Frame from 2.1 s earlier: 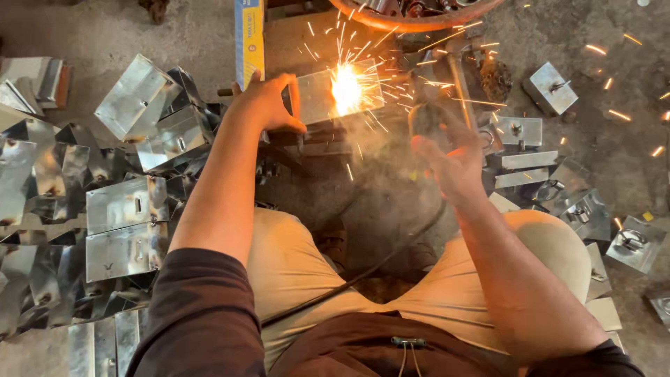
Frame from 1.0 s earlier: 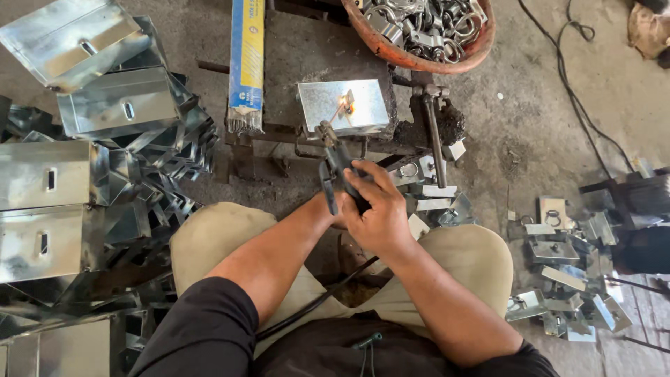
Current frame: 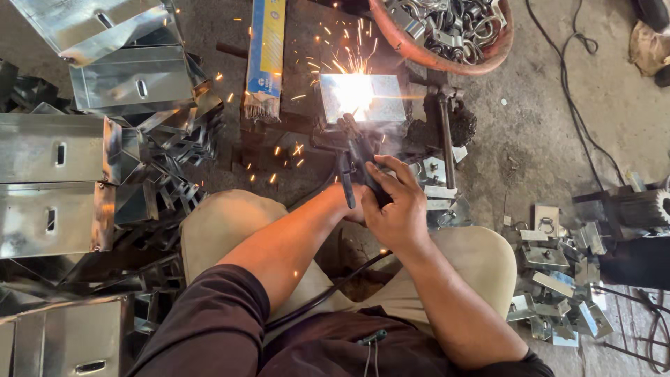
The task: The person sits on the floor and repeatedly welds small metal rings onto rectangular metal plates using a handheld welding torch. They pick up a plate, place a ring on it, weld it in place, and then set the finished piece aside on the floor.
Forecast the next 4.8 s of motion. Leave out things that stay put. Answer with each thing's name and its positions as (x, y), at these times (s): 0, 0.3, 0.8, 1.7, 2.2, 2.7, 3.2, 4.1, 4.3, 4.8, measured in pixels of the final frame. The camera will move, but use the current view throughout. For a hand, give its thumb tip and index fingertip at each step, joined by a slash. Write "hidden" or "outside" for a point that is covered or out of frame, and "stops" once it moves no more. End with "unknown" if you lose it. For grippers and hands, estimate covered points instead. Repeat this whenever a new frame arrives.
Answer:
black welding electrode holder: (361, 159) (359, 158) (361, 160) (511, 278) (443, 301) hidden hidden hidden hidden hidden
rectangular metal plate with ring: (362, 99) (362, 99) (362, 99) (355, 98) (342, 67) (530, 213) (647, 312) hidden hidden hidden
slotted rectangular metal plate: (52, 220) (52, 220) (52, 220) (52, 220) hidden hidden hidden outside outside outside
left hand: (394, 197)/(404, 184) (392, 200)/(403, 187) (374, 219)/(385, 209) (315, 133)/(309, 48) (288, 119)/(287, 84) (536, 242)/(565, 209) (517, 252)/(522, 213) (22, 132)/outside outside (4, 210)/outside
right hand: (369, 190)/(370, 164) (368, 190)/(371, 164) (370, 189)/(372, 164) (532, 281)/(517, 271) (460, 300)/(431, 300) (476, 320)/(454, 315) (481, 325)/(471, 321) (447, 163)/(448, 152) (432, 148)/(435, 144) (420, 139)/(420, 138)

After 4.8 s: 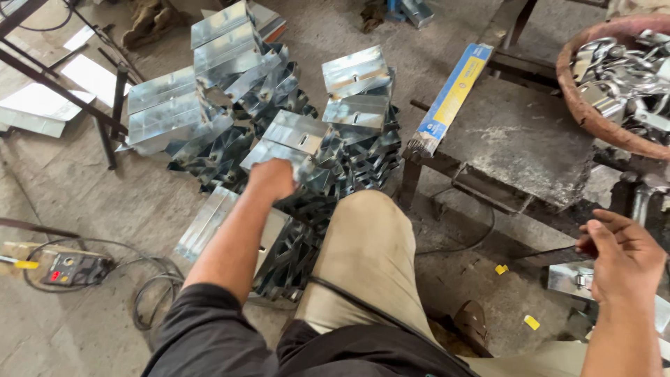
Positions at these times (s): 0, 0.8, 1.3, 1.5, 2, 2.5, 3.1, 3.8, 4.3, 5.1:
slotted rectangular metal plate: (276, 162) (512, 189) (517, 194) (516, 199) (516, 199) (516, 199) (516, 199) (516, 199) (525, 199) (530, 155)
metal ring with tab: hidden hidden hidden hidden (611, 128) (604, 145) (515, 175) (527, 180) (524, 185) (531, 153)
metal hammer: (643, 201) (643, 201) (643, 201) (643, 201) (643, 201) (643, 201) (620, 226) outside (665, 237) (626, 235)
left hand: (297, 184)/(284, 176) (479, 212)/(480, 213) (527, 206)/(526, 191) (620, 141)/(605, 118) (618, 142)/(605, 123) (625, 142)/(610, 134) (526, 160)/(522, 155) (541, 166)/(535, 164) (529, 168)/(531, 158) (503, 201)/(510, 191)
right hand: (595, 227)/(596, 227) (564, 228)/(565, 219) (543, 228)/(546, 216) (544, 229)/(548, 217) (557, 227)/(561, 218) (564, 228)/(573, 220) (599, 260)/(629, 251) outside (618, 286)/(636, 274) (605, 277)/(625, 266)

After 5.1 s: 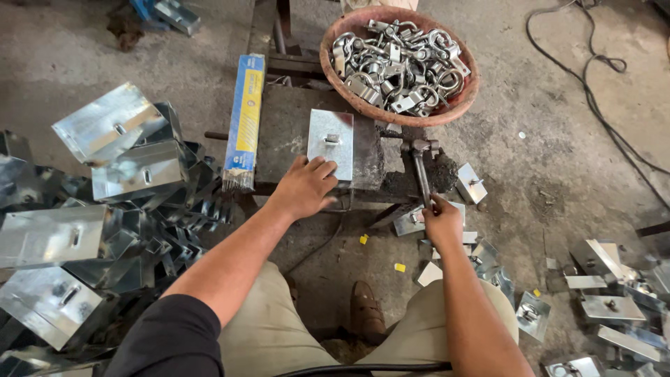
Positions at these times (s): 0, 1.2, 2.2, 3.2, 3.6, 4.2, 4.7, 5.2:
black welding electrode holder: hidden (579, 237) (392, 192) (385, 196) (382, 196) (380, 196) (380, 196) (412, 178)
left hand: (330, 193)/(331, 182) (326, 143)/(322, 136) (320, 140)/(317, 136) (319, 139)/(316, 135) (314, 136)/(311, 135) (313, 137)/(314, 132) (306, 135)/(300, 128) (309, 136)/(302, 128)
right hand: (424, 211)/(431, 195) (602, 250)/(568, 237) (374, 210)/(396, 189) (367, 216)/(390, 192) (366, 217)/(389, 192) (361, 218)/(389, 189) (362, 217)/(389, 187) (414, 193)/(411, 182)

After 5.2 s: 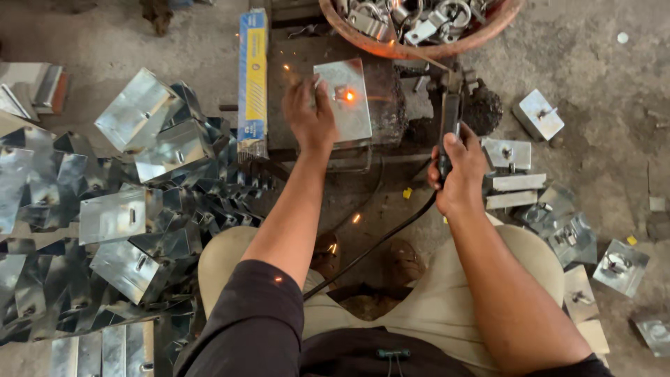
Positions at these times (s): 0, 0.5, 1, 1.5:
black welding electrode holder: (450, 117) (466, 129) (477, 134) (471, 133)
slotted rectangular metal plate: (342, 101) (332, 102) (339, 119) (336, 96)
metal ring with tab: (342, 94) (331, 92) (336, 100) (338, 76)
left hand: (323, 86)/(315, 78) (367, 139)/(311, 118) (297, 159)/(352, 153) (290, 133)/(336, 124)
right hand: (450, 136)/(453, 121) (476, 142)/(450, 130) (475, 156)/(471, 134) (460, 145)/(470, 124)

